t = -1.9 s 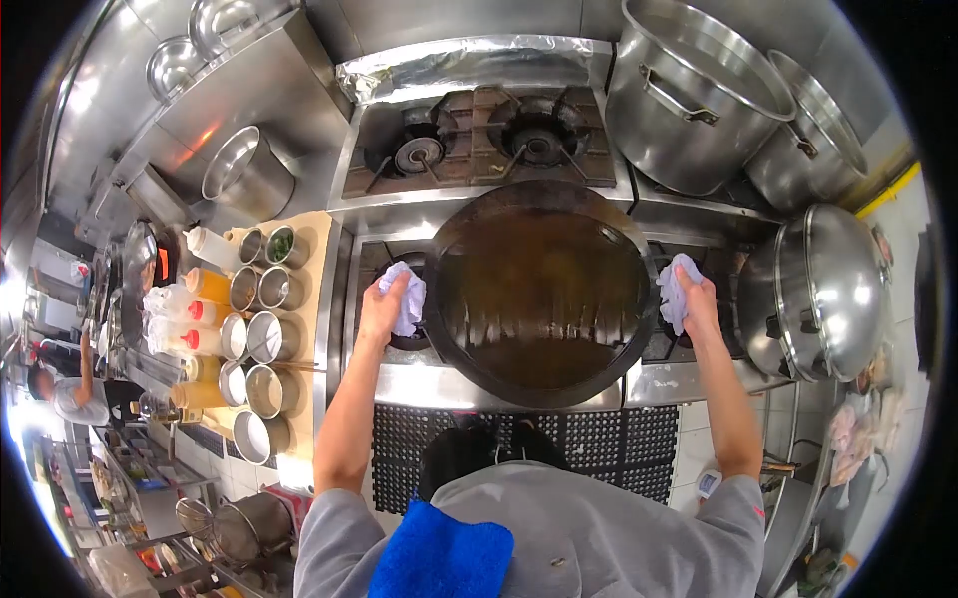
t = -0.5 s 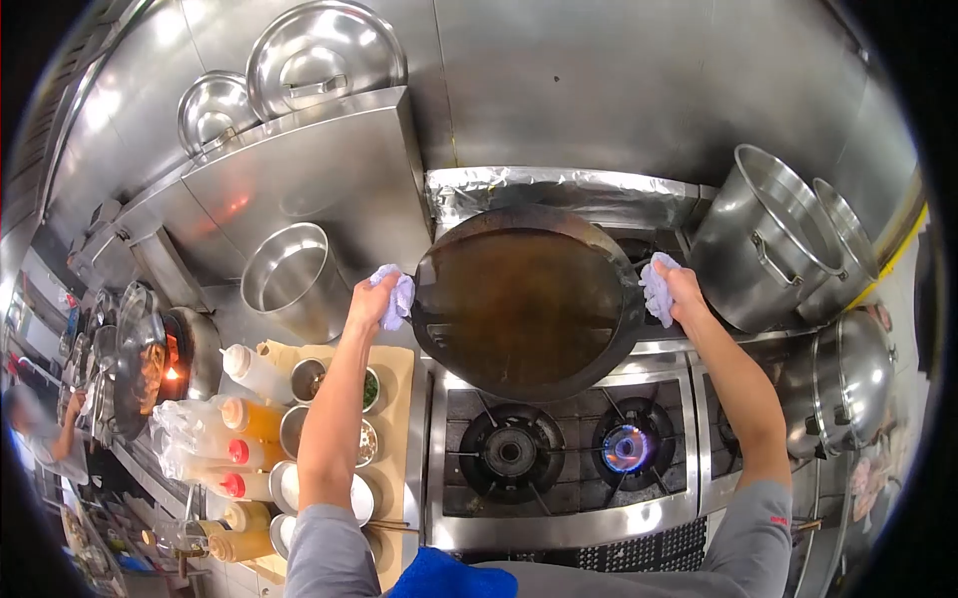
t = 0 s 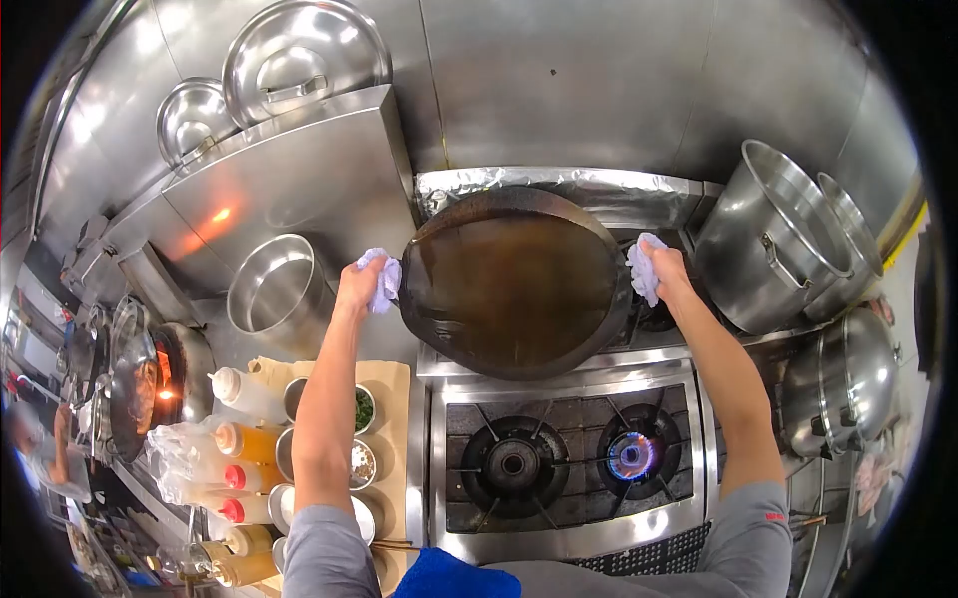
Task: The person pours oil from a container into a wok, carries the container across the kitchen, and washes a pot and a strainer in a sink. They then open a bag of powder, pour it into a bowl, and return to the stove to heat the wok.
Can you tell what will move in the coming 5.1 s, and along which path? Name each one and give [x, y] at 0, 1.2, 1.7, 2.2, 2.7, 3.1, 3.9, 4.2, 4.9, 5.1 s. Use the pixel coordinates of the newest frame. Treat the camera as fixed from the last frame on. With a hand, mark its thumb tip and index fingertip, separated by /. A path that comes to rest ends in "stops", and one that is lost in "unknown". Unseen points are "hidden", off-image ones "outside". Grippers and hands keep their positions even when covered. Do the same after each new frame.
large black wok: [515, 284] [520, 280] [518, 278] [536, 296] stops
lavender cloth: [382, 280] [383, 277] [383, 276] [334, 293] [284, 383] outside hidden hidden hidden hidden
lavender cloth: [644, 268] [647, 264] [646, 264] [683, 257] [811, 282] [722, 535] outside hidden hidden hidden
left hand: [383, 257]/[386, 265] [387, 252]/[388, 263] [386, 254]/[384, 260] [324, 268]/[325, 279] [247, 406]/[267, 373] outside unknown
right hand: [642, 241]/[635, 251] [642, 239]/[638, 249] [641, 239]/[637, 245] [682, 226]/[680, 237] [804, 205]/[777, 203] [758, 542]/[741, 520] unknown

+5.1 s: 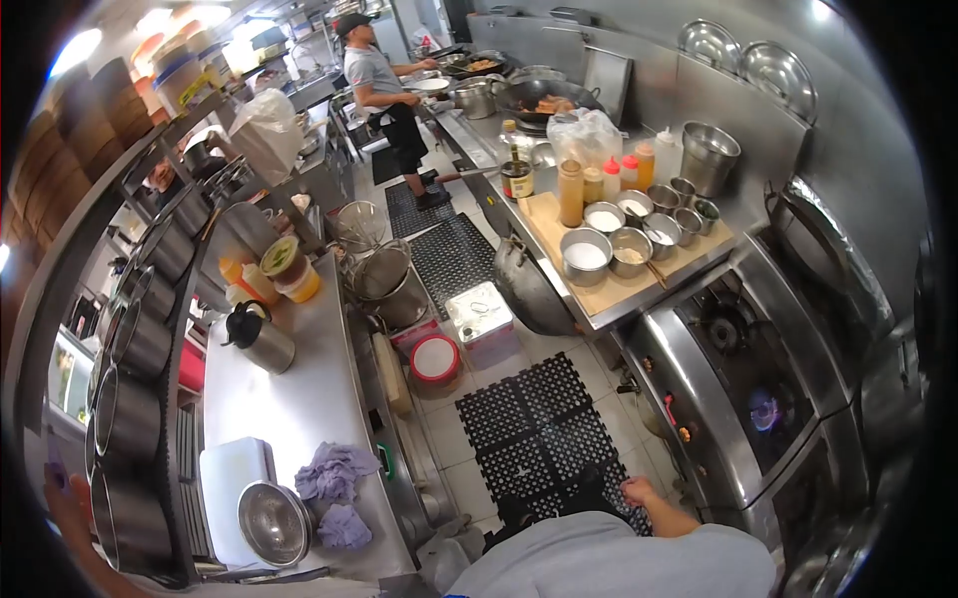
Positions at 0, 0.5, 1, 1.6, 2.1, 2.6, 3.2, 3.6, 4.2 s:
purple long-neck lighter: [57, 466] [385, 425] [547, 465] [552, 465] [631, 442] [788, 382] [792, 284] stops
left hand: [74, 484]/[62, 472] [388, 450]/[376, 415] [552, 481]/[544, 462] [557, 479]/[550, 462] [626, 457]/[630, 433] [654, 417]/[652, 424] [666, 413]/[669, 414] stops
right hand: [623, 484]/[621, 487] [691, 463]/[686, 466] [688, 438]/[687, 437] [685, 445]/[681, 439] [641, 446]/[630, 444] [789, 380]/[788, 375] [800, 276]/[794, 270] stops

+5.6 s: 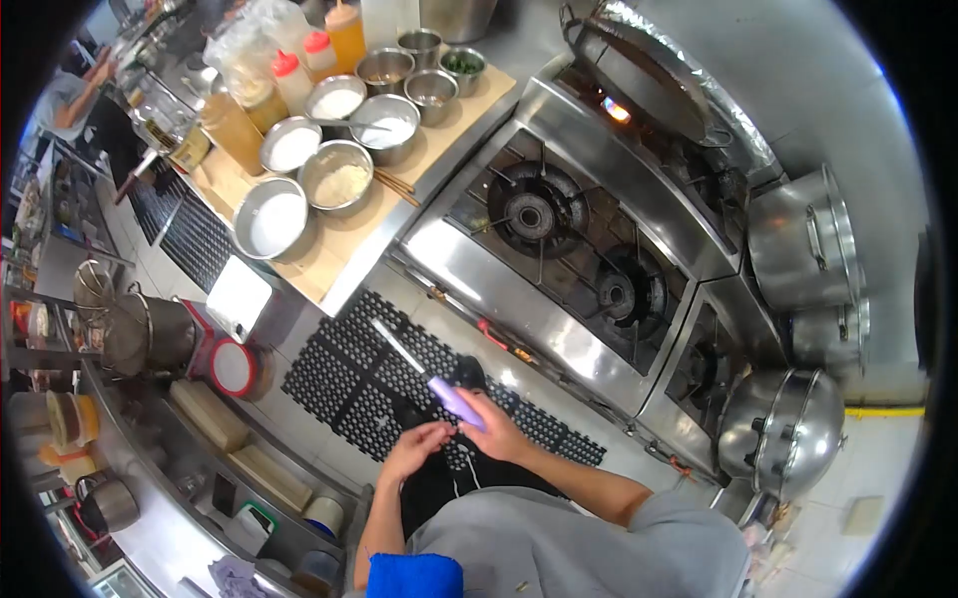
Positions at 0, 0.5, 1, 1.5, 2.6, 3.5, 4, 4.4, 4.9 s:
purple long-neck lighter: [448, 396] [251, 562] hidden hidden hidden hidden hidden hidden hidden
left hand: [439, 428]/[447, 423] [269, 573]/[264, 558] unknown
right hand: [463, 426]/[460, 390] [368, 483]/[341, 459] [401, 447]/[378, 430] [413, 438]/[409, 421] [500, 444]/[489, 422] [412, 405]/[415, 396] [327, 403]/[328, 398] [289, 465]/[292, 461] [474, 566]/[472, 563]

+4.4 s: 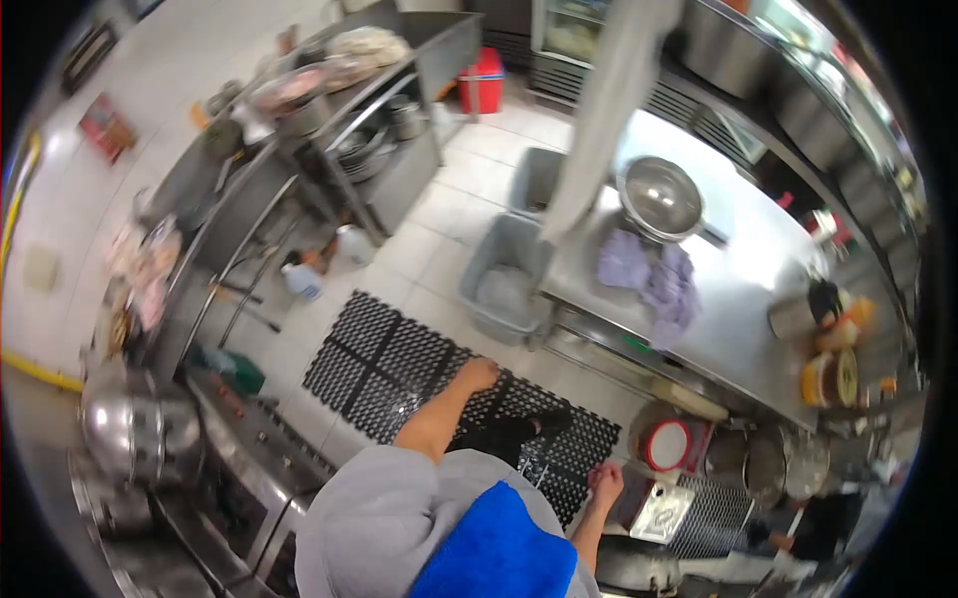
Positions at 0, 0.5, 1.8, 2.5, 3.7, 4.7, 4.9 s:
left hand: [496, 376]/[493, 377] [345, 459]/[347, 464] [194, 213]/[194, 215] stops
right hand: [603, 462]/[600, 463] [418, 375]/[419, 373] [227, 180]/[228, 180] [253, 154]/[244, 157] [259, 160]/[253, 164] [202, 186]/[202, 185] [209, 190]/[207, 188]

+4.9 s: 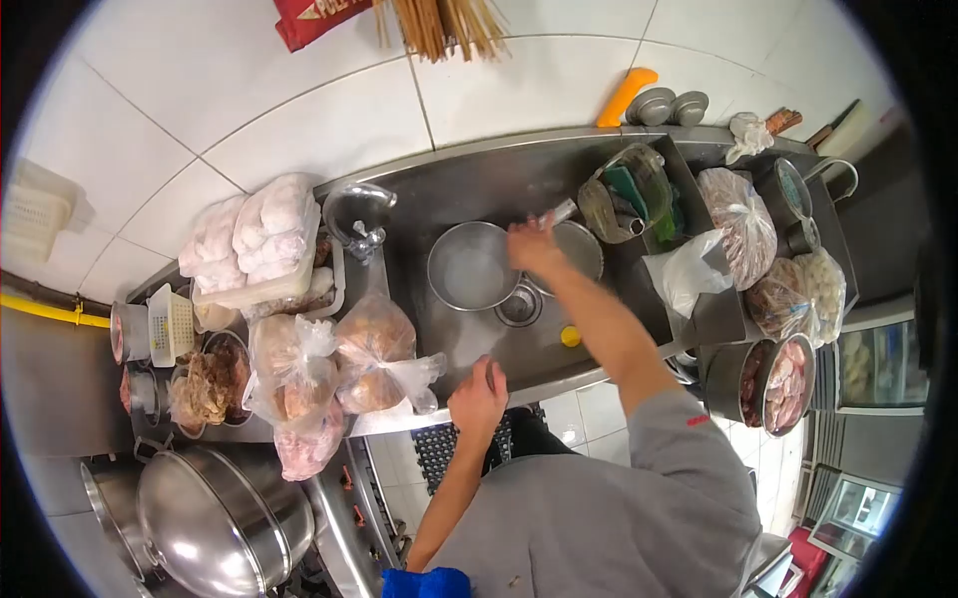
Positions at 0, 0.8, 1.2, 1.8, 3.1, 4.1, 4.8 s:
long-handled metal pot: [473, 266] [514, 261] [572, 200] [571, 129] [473, 263] [484, 286] [480, 282]
right hand: [518, 251]/[515, 234] [561, 344]/[558, 332] [617, 306]/[609, 295] [632, 237]/[606, 224] [374, 209]/[368, 218] [465, 263]/[464, 263] [480, 262]/[478, 265]

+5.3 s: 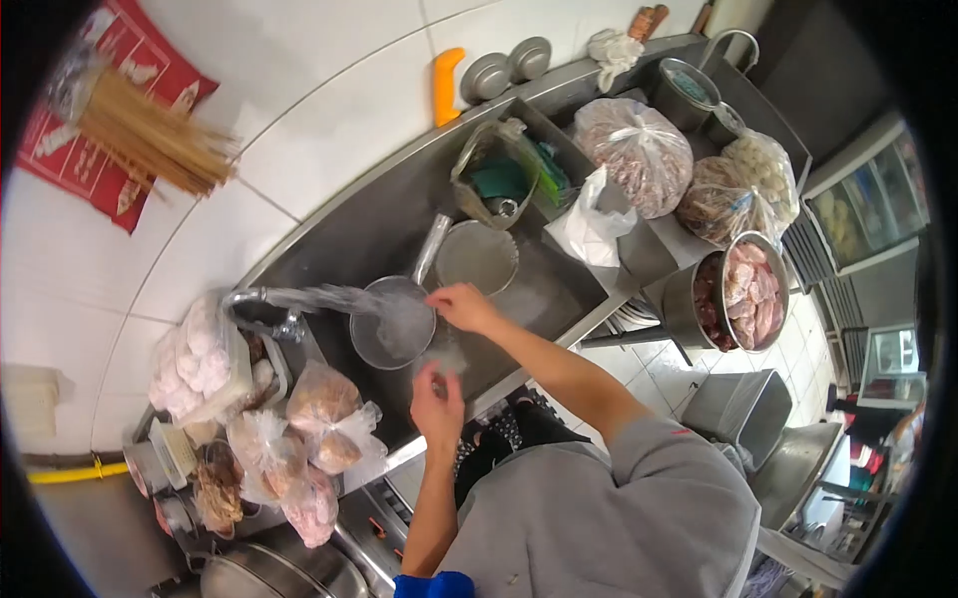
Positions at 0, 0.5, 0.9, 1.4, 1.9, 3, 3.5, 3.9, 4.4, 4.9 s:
long-handled metal pot: [392, 321] [417, 327] stops
plastic bag of white powder: [590, 224] [615, 226] [606, 172] [544, 142] [540, 137] [506, 122] [552, 176] [547, 198] [592, 243] [624, 390]
left hand: [456, 372]/[445, 362] [621, 214]/[617, 214] [580, 111]/[563, 111] [486, 119]/[485, 131] [481, 124]/[482, 131] [476, 120]/[481, 122] [504, 121]/[506, 125] [567, 151]/[562, 146] [623, 239]/[623, 232] [638, 388]/[645, 381]
right hand: [437, 303]/[433, 300] [569, 302]/[569, 286] [618, 223]/[624, 194] [579, 163]/[584, 144] [575, 149]/[576, 132] [543, 120]/[540, 107] [583, 207]/[588, 190] [566, 240]/[558, 232] [654, 281]/[680, 242] [650, 407]/[650, 405]

